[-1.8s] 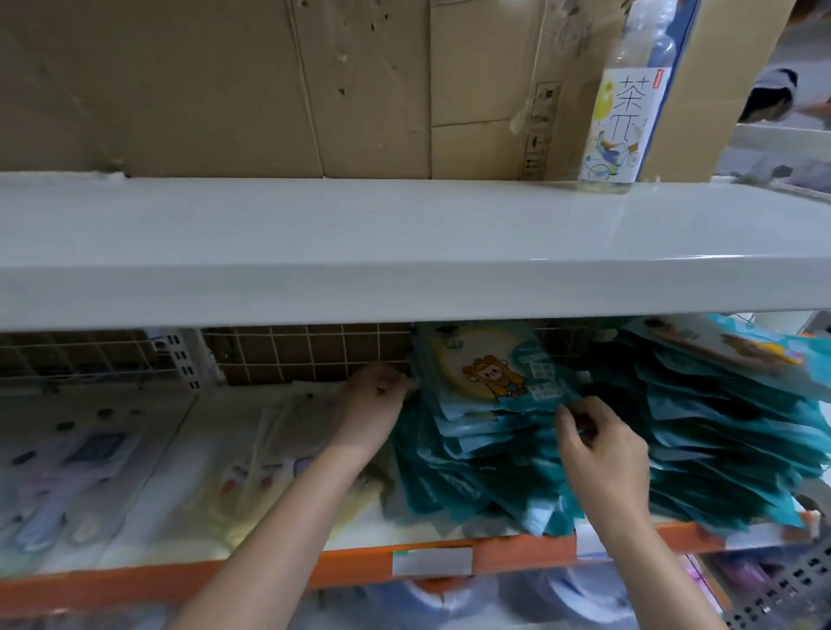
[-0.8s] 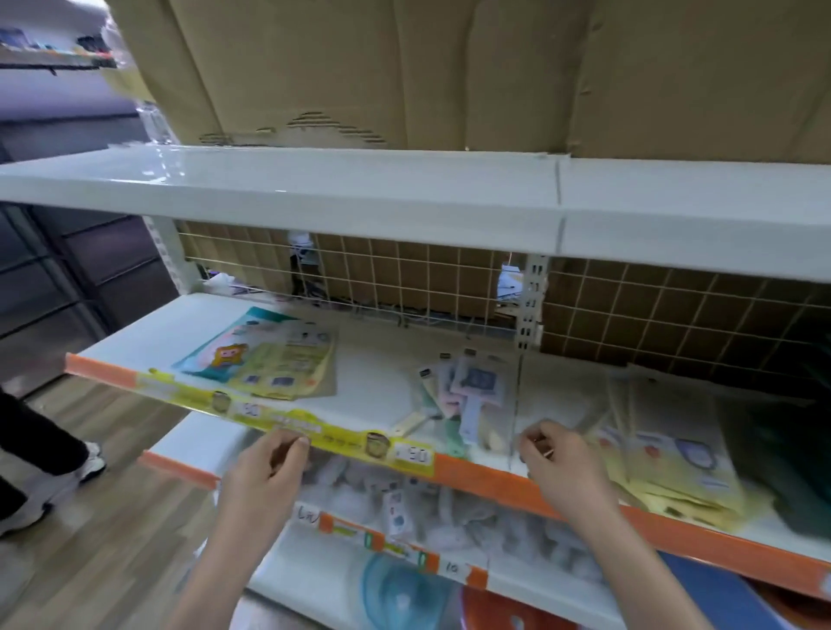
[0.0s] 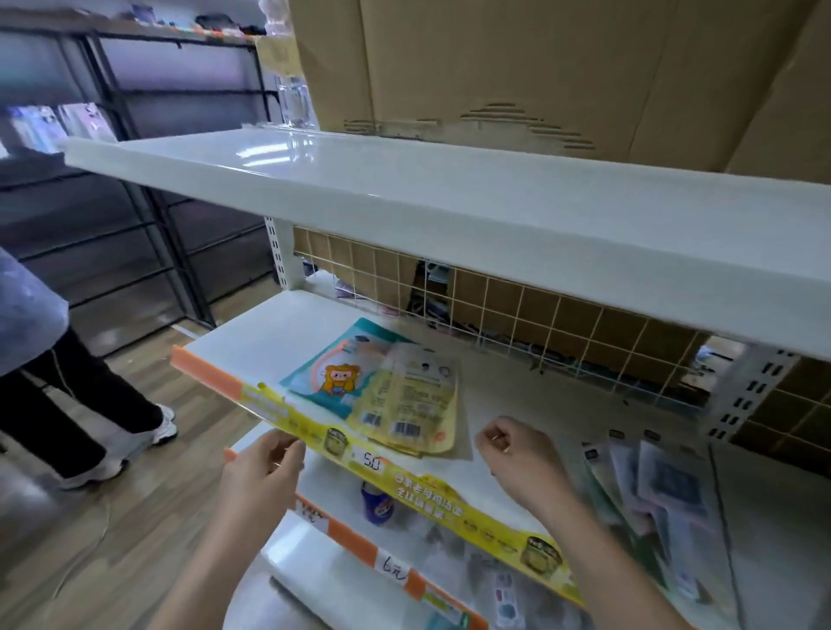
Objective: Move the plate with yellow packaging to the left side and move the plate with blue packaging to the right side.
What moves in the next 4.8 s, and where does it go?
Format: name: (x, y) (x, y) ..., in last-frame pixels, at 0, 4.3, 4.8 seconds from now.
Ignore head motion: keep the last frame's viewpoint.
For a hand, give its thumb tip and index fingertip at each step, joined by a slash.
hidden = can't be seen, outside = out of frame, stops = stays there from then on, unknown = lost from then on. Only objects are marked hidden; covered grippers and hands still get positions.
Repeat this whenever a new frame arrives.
teal cartoon packet with pink plate: (338, 370) (780, 521) outside
yellow mirror packet: (418, 400) outside outside
left hand: (297, 442)/(309, 450) (732, 519)/(702, 504) outside
right hand: (478, 434)/(482, 448) outside outside

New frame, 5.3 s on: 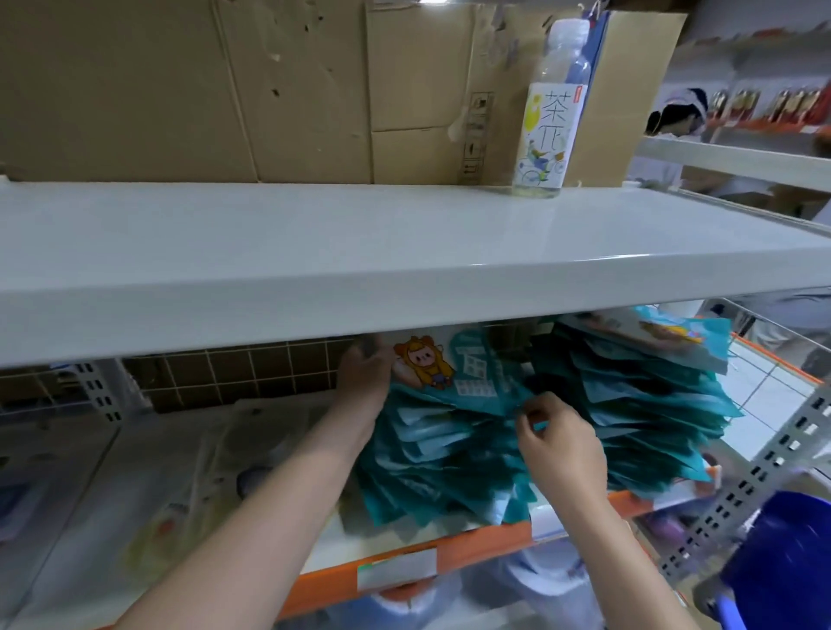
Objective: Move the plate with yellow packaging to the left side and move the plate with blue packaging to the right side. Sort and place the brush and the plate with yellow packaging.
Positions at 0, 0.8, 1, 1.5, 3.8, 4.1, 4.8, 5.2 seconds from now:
yellow mirror packet: hidden hidden hidden outside outside outside (4, 533) (188, 478)
left hand: (390, 350)/(401, 353) (346, 375)/(354, 380) (283, 407)/(293, 408) outside outside outside outside (172, 485)/(167, 471)
right hand: (522, 411)/(521, 410) (522, 401)/(525, 405) (482, 400)/(482, 418) (181, 526)/(188, 532) outside outside (155, 562)/(143, 582) (315, 521)/(326, 524)

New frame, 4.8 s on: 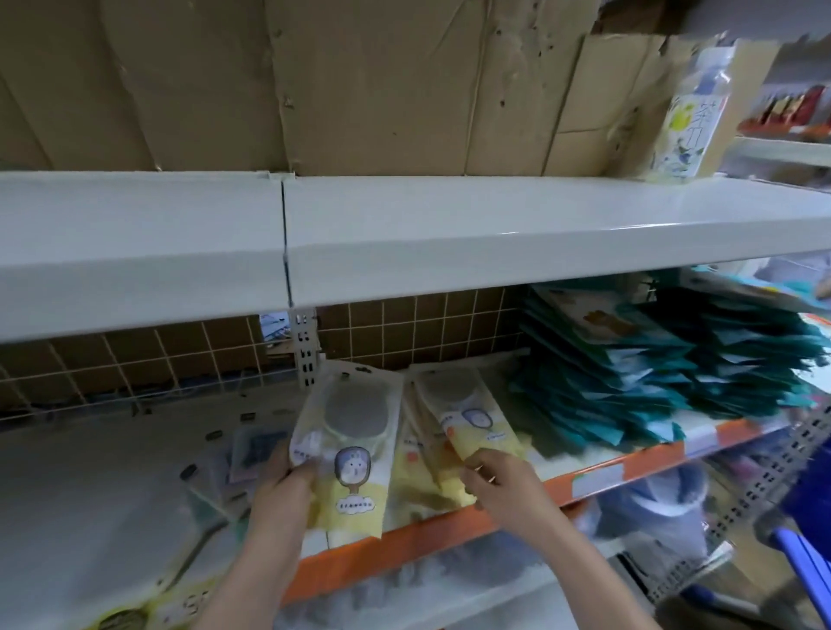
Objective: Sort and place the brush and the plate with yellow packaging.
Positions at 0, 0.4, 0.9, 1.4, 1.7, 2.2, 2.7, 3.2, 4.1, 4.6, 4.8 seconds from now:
yellow mirror packet: (351, 448) (441, 414) (467, 416) stops
bunch of carded brushes: (240, 465) (240, 465) (240, 465) (240, 465) (240, 465) (240, 465) (236, 486) (215, 487) outside outside outside
left hand: (323, 459)/(316, 435) (429, 420)/(419, 410) (456, 429)/(424, 405) (398, 446)/(380, 432) (304, 471)/(284, 465) (173, 496)/(138, 509) (188, 489)/(177, 504) (173, 475)/(182, 494) outside outside outside
right hand: (459, 468)/(459, 481) (537, 445)/(539, 450) (532, 467)/(526, 456) (534, 463)/(524, 453) (530, 440)/(525, 441) (369, 428)/(371, 432) (249, 453)/(277, 474) (205, 492)/(209, 490) outside outside/(24, 420) (3, 503)/(27, 424)

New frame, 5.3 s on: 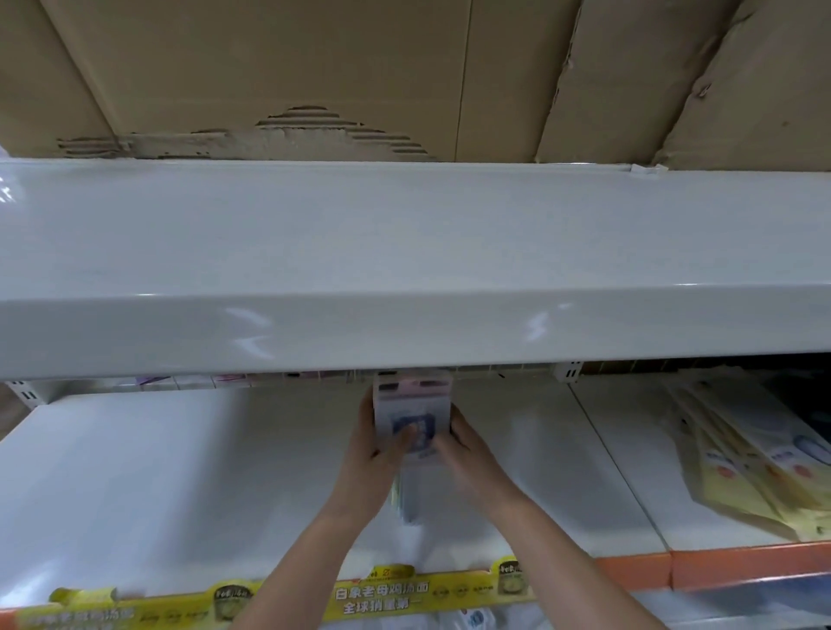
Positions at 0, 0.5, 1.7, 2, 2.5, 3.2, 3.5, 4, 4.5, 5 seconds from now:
bunch of carded brushes: (412, 426) (413, 456) (393, 462) stops
stack of yellow mirror packets: (760, 452) (760, 452) (760, 452) (760, 452) (769, 450) (781, 454) (778, 466) (722, 446) (659, 428) (677, 436)
left hand: (412, 427)/(398, 397) (411, 456)/(403, 463) (514, 426)/(492, 407) (647, 447)/(627, 437) (748, 451)/(686, 432) (790, 438)/(756, 456) (753, 426)/(764, 454) (736, 427)/(708, 419) (670, 439)/(623, 426) (704, 436)/(626, 398)
right hand: (430, 433)/(418, 395) (429, 453)/(419, 449) (592, 412)/(575, 400) (747, 399)/(737, 388) (825, 422)/(820, 408) (762, 421)/(778, 435) (763, 428)/(759, 431) (716, 428)/(709, 389) (655, 470)/(667, 387) (680, 442)/(668, 389)

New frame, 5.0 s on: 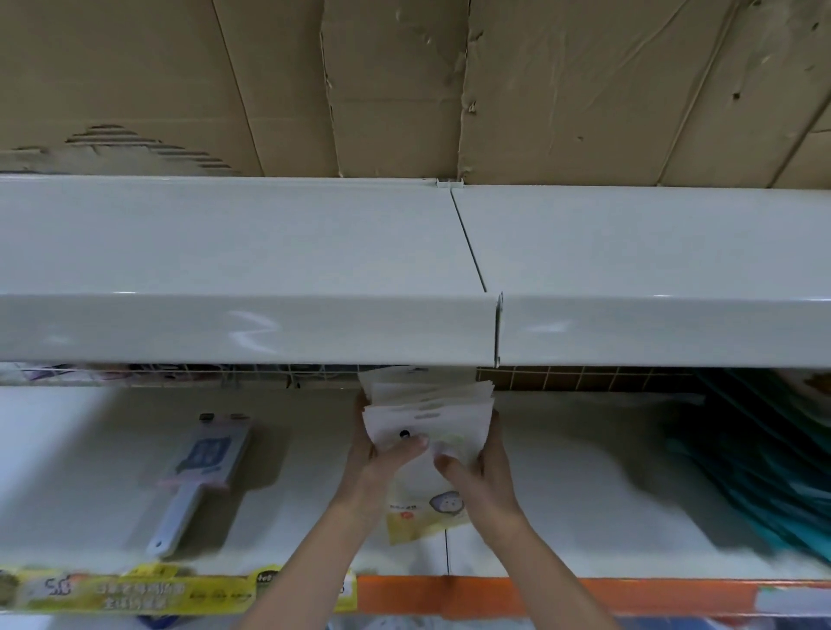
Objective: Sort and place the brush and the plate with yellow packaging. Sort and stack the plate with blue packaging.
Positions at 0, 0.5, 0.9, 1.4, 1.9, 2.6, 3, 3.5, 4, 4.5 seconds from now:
stack of yellow mirror packets: (426, 452) (423, 449) (401, 454) (397, 459) (395, 461) (371, 481) (368, 485) stops
stack of teal plate packets: (795, 409) (795, 409) (795, 409) (795, 409) (795, 409) (795, 409) (795, 409) (795, 409) (795, 409) outside
left hand: (434, 453)/(412, 412) (437, 454)/(403, 410) (410, 468)/(387, 432) (402, 451)/(371, 431) (398, 453)/(373, 430) (374, 453)/(336, 464) (372, 451)/(333, 461) (492, 426)/(463, 400) (760, 391)/(757, 403) (799, 388)/(776, 399)
right hand: (435, 459)/(459, 405) (431, 473)/(444, 421) (403, 467)/(429, 412) (408, 477)/(434, 412) (397, 453)/(415, 417) (388, 466)/(397, 467) (389, 463)/(404, 464) (557, 419)/(555, 401) outside outside

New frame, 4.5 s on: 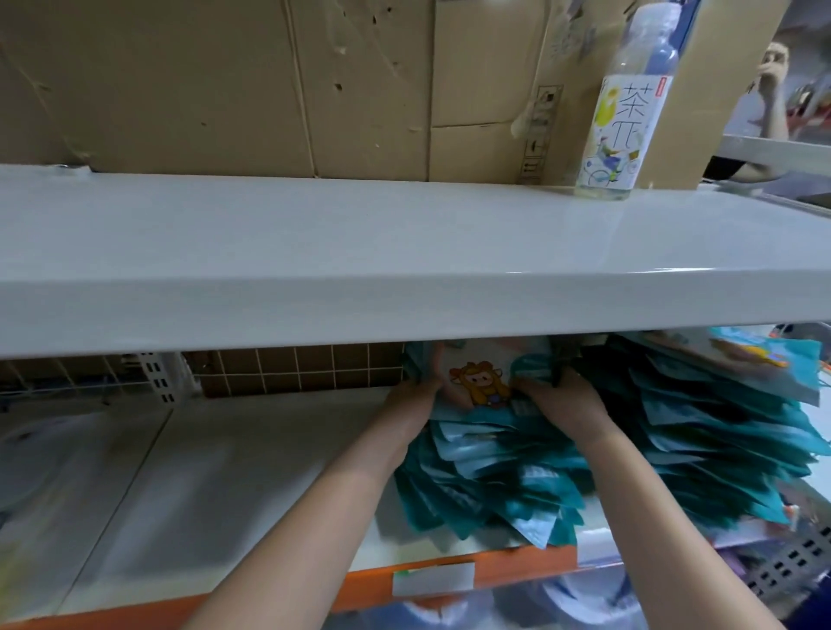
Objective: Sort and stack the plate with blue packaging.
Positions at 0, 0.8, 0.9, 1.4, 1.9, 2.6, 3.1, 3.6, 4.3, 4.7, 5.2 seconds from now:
stack of teal plate packets: (483, 387) (344, 423) (302, 428) (254, 470) (243, 473) (223, 487) (210, 495) stops
stack of teal packets with yellow plate: hidden (524, 411) (524, 411) (524, 411) (524, 411) (524, 411) (524, 411) (524, 411) (510, 406) (515, 402) (319, 440)
left hand: (442, 374)/(442, 386) (322, 403)/(311, 393) (274, 423)/(266, 401) (218, 482)/(216, 459) (211, 508)/(203, 474) (210, 474)/(198, 485) (204, 466)/(187, 486) (358, 413)/(360, 408) (485, 395)/(475, 384) (479, 388)/(456, 375) (283, 435)/(266, 414)
right hand: (507, 376)/(539, 375) (372, 397)/(387, 371) (332, 417)/(345, 387) (298, 488)/(309, 428) (289, 511)/(302, 467) (274, 474)/(307, 471) (264, 474)/(313, 455) (452, 362)/(451, 362) (529, 390)/(564, 402) (535, 384)/(558, 380) (354, 414)/(374, 375)

